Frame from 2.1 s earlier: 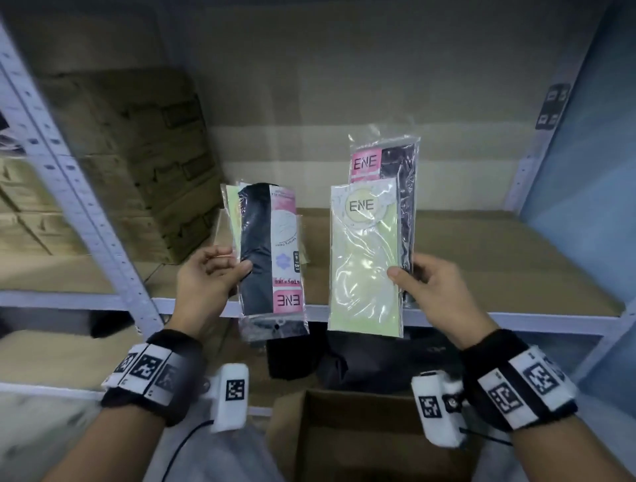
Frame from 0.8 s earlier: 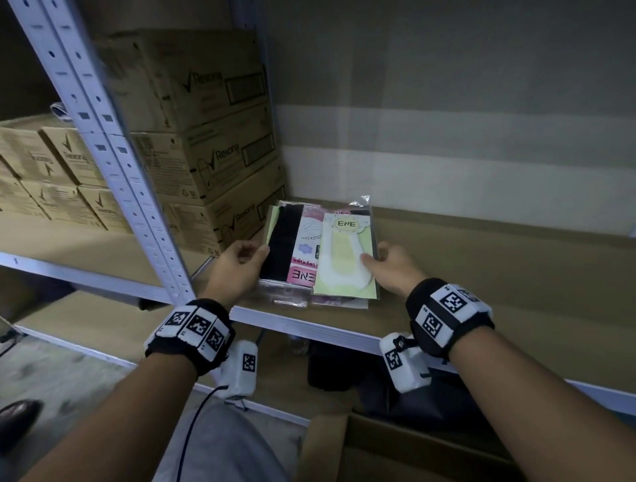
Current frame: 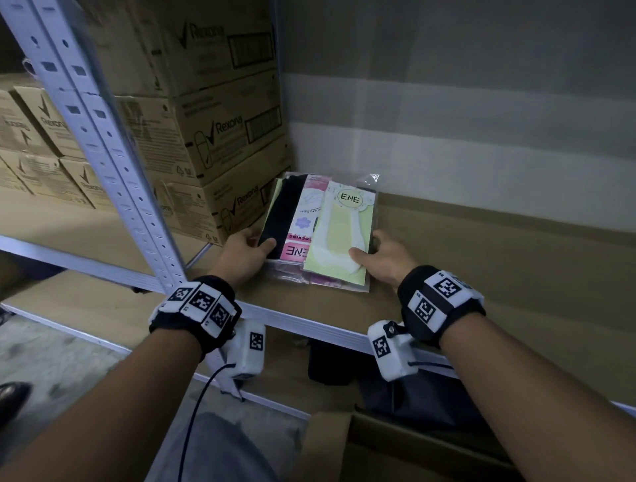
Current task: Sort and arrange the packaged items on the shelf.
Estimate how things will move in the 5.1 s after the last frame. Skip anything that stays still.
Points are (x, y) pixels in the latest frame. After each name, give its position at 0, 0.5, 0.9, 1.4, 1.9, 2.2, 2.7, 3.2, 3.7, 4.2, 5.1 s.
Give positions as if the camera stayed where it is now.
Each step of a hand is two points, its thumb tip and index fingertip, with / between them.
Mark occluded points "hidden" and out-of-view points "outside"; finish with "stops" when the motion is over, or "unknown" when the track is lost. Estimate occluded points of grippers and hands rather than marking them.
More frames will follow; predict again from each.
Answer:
black stockings packet with pink label: (294, 218) (292, 213) (288, 213) (297, 219) (421, 241) (544, 249) outside outside outside outside outside
green packet with white socks: (341, 233) (342, 227) (351, 233) (372, 224) (470, 249) (563, 268) outside outside outside outside outside
black stockings packet with pink label: (364, 187) (362, 180) (338, 215) stops
green packet with beige socks: (272, 202) (276, 188) (279, 194) (283, 202) (287, 210) stops
left hand: (273, 236)/(259, 226) (266, 229)/(258, 225) (262, 223)/(252, 220) (270, 244)/(260, 237) (379, 257)/(368, 247) (482, 263)/(467, 251) (608, 303)/(586, 289) (603, 310)/(575, 294) (586, 306)/(563, 291) (581, 301)/(559, 287) outside/(608, 299)
right hand: (351, 248)/(360, 238) (352, 243)/(359, 234) (373, 250)/(375, 251) (406, 252)/(406, 241) (539, 285)/(531, 273) outside outside outside outside outside outside

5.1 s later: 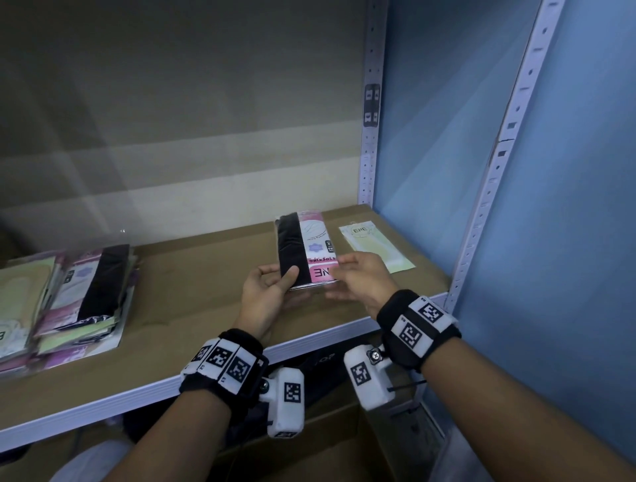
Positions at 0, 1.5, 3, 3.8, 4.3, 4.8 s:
black stockings packet with pink label: (306, 249) (288, 252) (308, 264) stops
black stockings packet with pink label: (87, 288) (87, 288) (87, 288) (87, 288) (91, 286) (99, 281)
green packet with beige socks: (22, 306) (22, 306) (22, 306) (22, 306) (26, 309) (7, 305)
left hand: (294, 269)/(283, 269) (282, 289)/(264, 271) (268, 282)/(262, 262) outside outside outside
right hand: (330, 272)/(332, 264) (307, 278)/(313, 277) (315, 274)/(313, 267) (104, 304)/(113, 299) (93, 306)/(120, 316) (106, 294)/(120, 286)

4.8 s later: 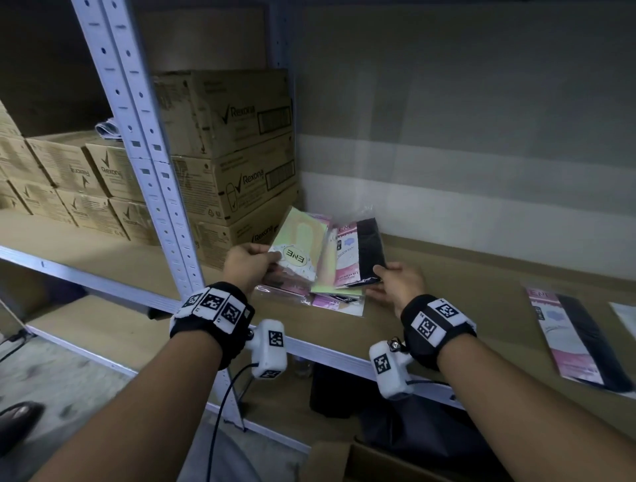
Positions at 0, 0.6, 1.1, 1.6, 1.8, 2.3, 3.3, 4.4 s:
black stockings packet with pink label: (358, 253) (422, 261) (530, 298) (592, 326) (599, 332) (584, 336) stops
green packet with beige socks: (298, 244) (354, 246) (444, 273) (486, 287) (485, 288) (479, 292) (507, 315) (489, 302)
left hand: (278, 258)/(272, 256) (336, 266)/(327, 260) (427, 296)/(420, 291) (478, 314)/(467, 307) (478, 313)/(464, 305) (473, 315)/(464, 308) (485, 301)/(474, 310) (499, 345)/(481, 333)
right hand: (374, 271)/(380, 267) (444, 286)/(449, 281) (570, 336)/(568, 329) outside outside outside (617, 359)/(595, 350) (538, 353)/(543, 345)

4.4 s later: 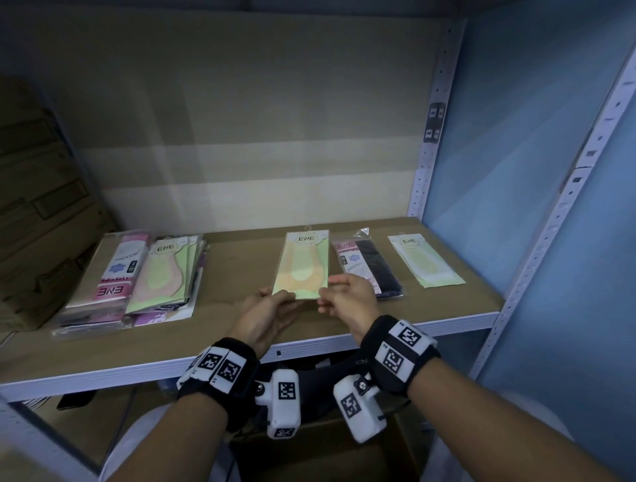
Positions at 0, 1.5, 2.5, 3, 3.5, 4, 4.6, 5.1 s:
green packet with beige socks: (302, 264) (426, 257) (407, 250) stops
beige stockings packet with pink label: (112, 269) (112, 269) (112, 269) (112, 269) (112, 269) (112, 270) (108, 270) (184, 256)
green packet with pink socks: (162, 273) (162, 273) (162, 273) (162, 273) (162, 273) (155, 272) (164, 263) (254, 242)
left hand: (295, 296)/(289, 292) (430, 276)/(429, 272) (332, 269)/(326, 252) (163, 290)/(155, 272) (83, 312)/(75, 303) (96, 300)/(69, 310) (78, 291)/(73, 295) (158, 281)/(157, 282)
right hand: (320, 291)/(326, 284) (471, 276)/(459, 270) (383, 261)/(386, 257) (246, 268)/(253, 256) (169, 287)/(183, 292) (180, 291)/(188, 294) (199, 277)/(199, 277) (283, 259)/(285, 257)

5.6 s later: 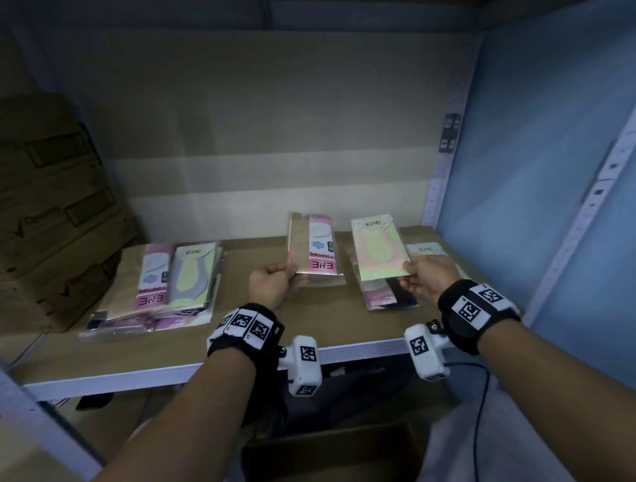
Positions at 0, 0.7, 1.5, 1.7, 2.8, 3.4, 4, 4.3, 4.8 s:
beige stockings packet with pink label: (313, 245) (391, 251) (385, 251) (385, 251) (393, 244) (386, 293) (345, 257) (351, 256) (320, 273)
green packet with pink socks: (380, 246) (453, 260) (444, 264) stops
left hand: (295, 268)/(293, 267) (375, 272)/(368, 271) (370, 270)/(363, 267) (369, 269)/(363, 267) (379, 268)/(374, 267) (340, 276)/(344, 281) (329, 281)/(322, 273) (338, 281)/(324, 271) (312, 301)/(302, 292)
right hand: (404, 268)/(402, 264) (484, 282)/(481, 279) (475, 277)/(472, 276) (476, 279)/(472, 279) (411, 269)/(410, 264) (431, 279)/(424, 282) (384, 270)/(386, 276) (362, 282)/(362, 274) (336, 300)/(340, 290)

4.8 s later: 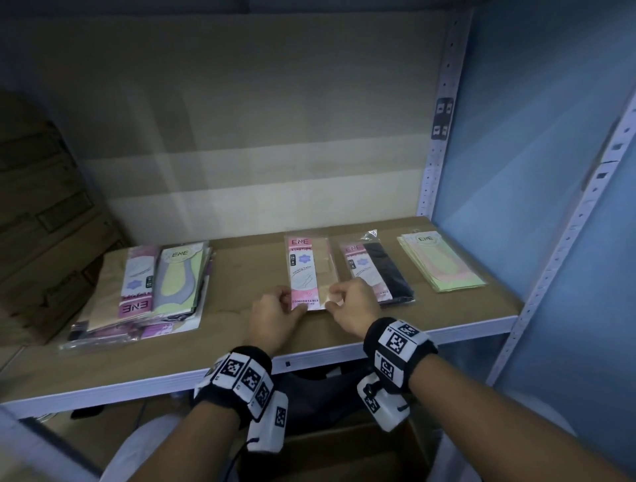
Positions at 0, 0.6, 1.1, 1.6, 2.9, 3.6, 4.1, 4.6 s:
beige stockings packet with pink label: (125, 285) (125, 285) (125, 285) (128, 285) (159, 273) (283, 245) (338, 242) (358, 241)
green packet with grey socks: (180, 278) (180, 278) (180, 278) (177, 278) (229, 256) (345, 243) (405, 245) (446, 245)
left hand: (303, 301)/(293, 292) (291, 308)/(277, 294) (145, 303)/(136, 289) (96, 316)/(78, 325) (126, 309)/(112, 310) (259, 273)/(252, 270) (320, 269)/(314, 267) (345, 267)/(336, 266)
right hand: (329, 299)/(333, 288) (316, 303)/(316, 300) (215, 294)/(223, 286) (174, 291)/(192, 305) (245, 272)/(246, 268) (368, 264)/(368, 258) (430, 267)/(431, 262) (480, 252)/(480, 251)

